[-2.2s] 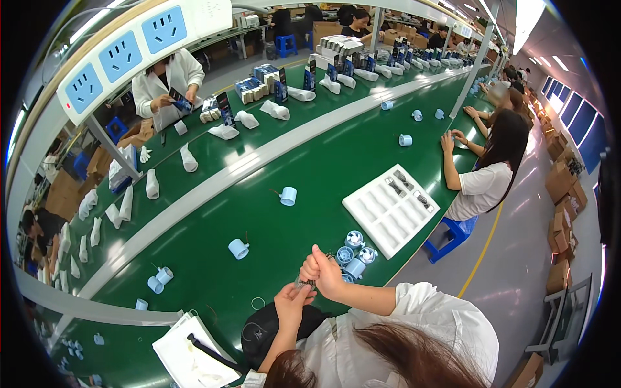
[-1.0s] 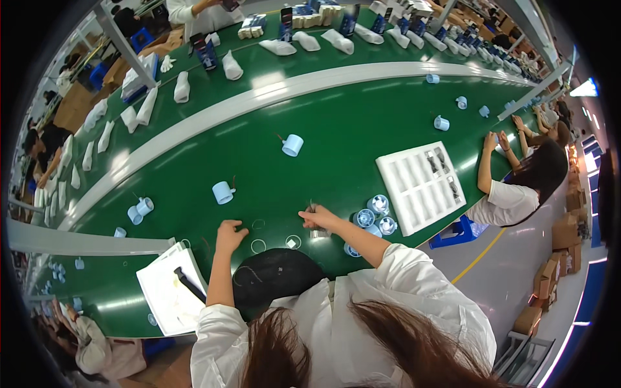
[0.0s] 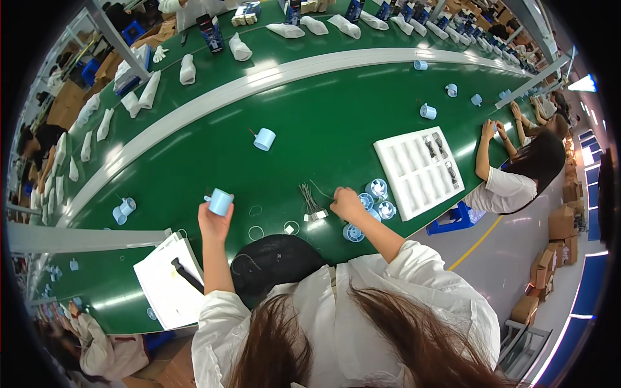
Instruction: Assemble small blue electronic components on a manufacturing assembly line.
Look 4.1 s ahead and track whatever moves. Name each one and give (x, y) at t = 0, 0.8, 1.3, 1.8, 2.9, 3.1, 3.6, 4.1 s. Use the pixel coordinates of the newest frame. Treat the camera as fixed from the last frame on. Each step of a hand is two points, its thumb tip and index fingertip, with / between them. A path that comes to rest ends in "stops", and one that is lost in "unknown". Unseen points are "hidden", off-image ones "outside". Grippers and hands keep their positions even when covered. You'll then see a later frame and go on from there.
light blue fan housing: (220, 202) (332, 280) (330, 291) (315, 283) (307, 275) (308, 270) (316, 262) (317, 263)
thin wire with white tab: (321, 191) (318, 222) (322, 197) (305, 236) (304, 240) (305, 240) (315, 228) (308, 224)
left hand: (208, 199)/(215, 190) (279, 228)/(309, 226) (282, 241)/(307, 238) (269, 233)/(293, 224) (296, 254)/(295, 224) (303, 255)/(295, 223) (312, 254)/(296, 218) (323, 253)/(311, 221)
right hand: (333, 205)/(336, 196) (316, 224)/(308, 220) (318, 215)/(313, 216) (310, 242)/(310, 235) (311, 247)/(309, 239) (314, 243)/(310, 232) (322, 222)/(318, 213) (318, 220)/(311, 217)

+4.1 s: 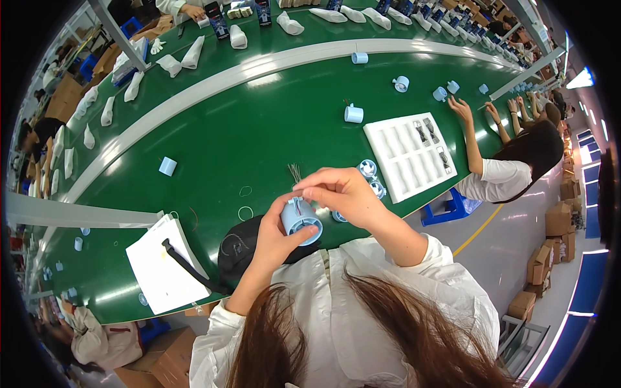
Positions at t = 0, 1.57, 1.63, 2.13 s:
light blue fan housing: (302, 221) (307, 238) (307, 236) (288, 196)
left hand: (314, 228)/(303, 196) (319, 240)/(302, 202) (319, 240)/(303, 202) (296, 208)/(284, 183)
right hand: (308, 190)/(301, 187) (311, 218)/(313, 213) (309, 220)/(310, 213) (312, 196)/(311, 186)

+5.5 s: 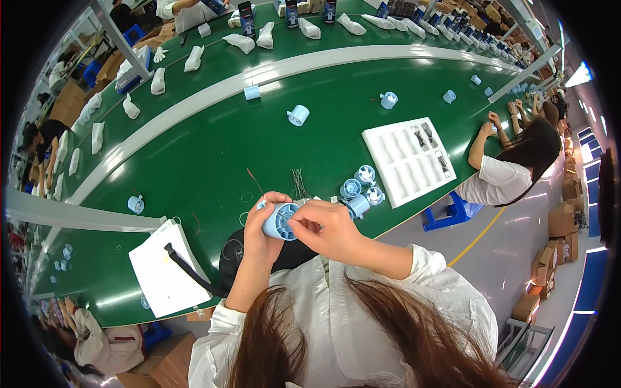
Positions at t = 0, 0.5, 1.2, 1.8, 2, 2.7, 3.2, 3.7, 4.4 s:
light blue fan housing: (280, 222) (278, 225) (282, 223) (278, 220) (300, 206) (360, 188) (331, 202) (326, 205) (324, 211)
left hand: (268, 205)/(280, 198) (264, 209)/(278, 203) (269, 211)/(282, 203) (275, 216)/(283, 199) (297, 216)/(293, 190) (344, 202)/(336, 169) (325, 206)/(320, 181) (332, 218)/(316, 185) (331, 222)/(317, 190)
right hand: (293, 224)/(299, 223) (292, 230)/(295, 227) (295, 229)/(303, 228) (300, 224)/(301, 220) (314, 210)/(314, 203) (354, 176)/(350, 174) (333, 170)/(331, 171) (332, 190)/(336, 190) (318, 198)/(318, 195)

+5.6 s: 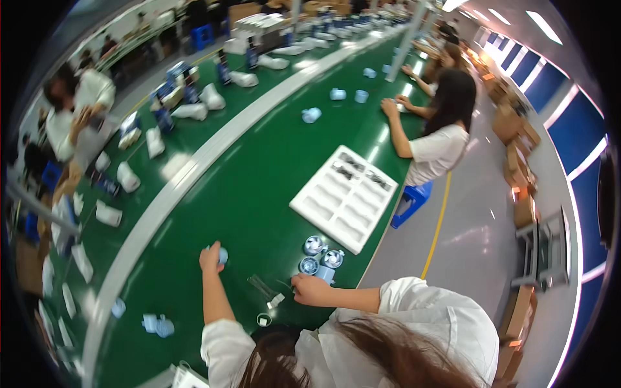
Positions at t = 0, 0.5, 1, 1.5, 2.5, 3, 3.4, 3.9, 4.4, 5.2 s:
light blue fan housing: (221, 256) (282, 326) (326, 320) (336, 306) (342, 316) (345, 313) (359, 297) (363, 267) (345, 268) (347, 254)
thin wire with white tab: (285, 284) (296, 304) (309, 276) (323, 268) (331, 307) (330, 297) (339, 281) (341, 253) (312, 240) (341, 243)
left hand: (217, 244)/(214, 253) (253, 312)/(266, 309) (291, 311)/(307, 302) (309, 303)/(314, 291) (322, 317)/(313, 300) (338, 309)/(310, 301) (348, 298)/(319, 287) (331, 268)/(336, 258) (338, 268)/(327, 254) (353, 257)/(331, 243)
right hand: (296, 294)/(296, 286) (303, 309)/(295, 297) (315, 293)/(309, 294) (332, 272)/(326, 272) (338, 305)/(336, 304) (341, 295)/(328, 287) (343, 270)/(334, 270) (337, 240)/(329, 243) (321, 248)/(315, 252) (345, 238)/(344, 237)

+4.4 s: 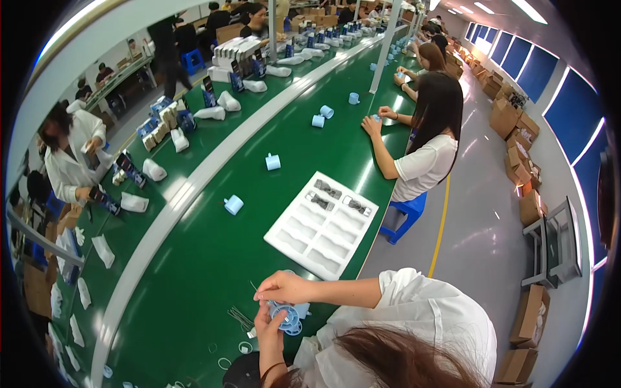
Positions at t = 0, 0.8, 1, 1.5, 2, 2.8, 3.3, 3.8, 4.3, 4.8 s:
light blue fan housing: (284, 317) (272, 310) (286, 312) (292, 316) (290, 317) (192, 317) (160, 336) stops
light blue fan housing: (233, 205) (233, 205) (233, 205) (233, 205) (233, 205) (233, 205) (185, 260) (193, 278) (267, 329) (280, 340)
thin wire with white tab: (255, 289) (277, 295) (285, 297) hidden hidden hidden hidden hidden hidden hidden
thin wire with white tab: hidden hidden hidden hidden hidden hidden hidden (259, 318) (267, 282) (274, 280)
left hand: (285, 314)/(278, 299) (291, 308)/(271, 293) (302, 309)/(281, 294) (307, 313)/(285, 298) (305, 316)/(278, 301) (201, 318)/(180, 313) (183, 266)/(180, 281) (187, 279)/(191, 281) (247, 320)/(276, 310) (263, 329)/(291, 315)
right hand: (262, 297)/(259, 299) (281, 291)/(281, 289) (289, 293)/(290, 291) (294, 302)/(293, 299) (291, 308)/(288, 305) (266, 331)/(262, 321) (263, 330)/(260, 325) (268, 321)/(260, 314) (278, 313)/(267, 302) (278, 293)/(273, 296)

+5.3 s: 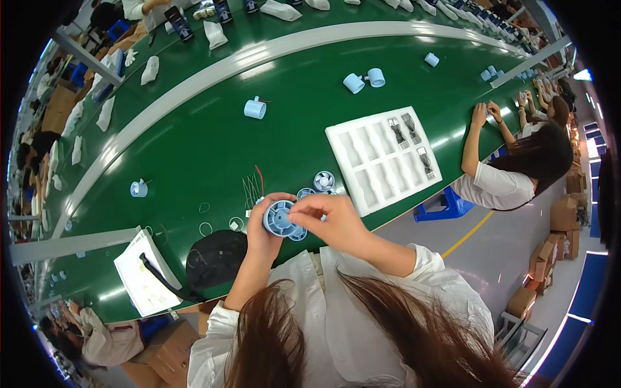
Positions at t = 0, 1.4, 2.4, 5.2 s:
light blue fan housing: (281, 218) (278, 233) (292, 235) (142, 189)
light blue fan housing: (255, 109) (255, 109) (255, 109) (257, 248)
thin wire with white tab: (289, 213) (288, 212) (301, 218) hidden
left hand: (263, 198)/(287, 197) (288, 228)/(269, 192) (313, 239)/(295, 207) (251, 225)/(281, 223)
right hand: (295, 216)/(295, 213) (298, 219)/(291, 204) (308, 215)/(307, 210) (284, 210)/(275, 208)

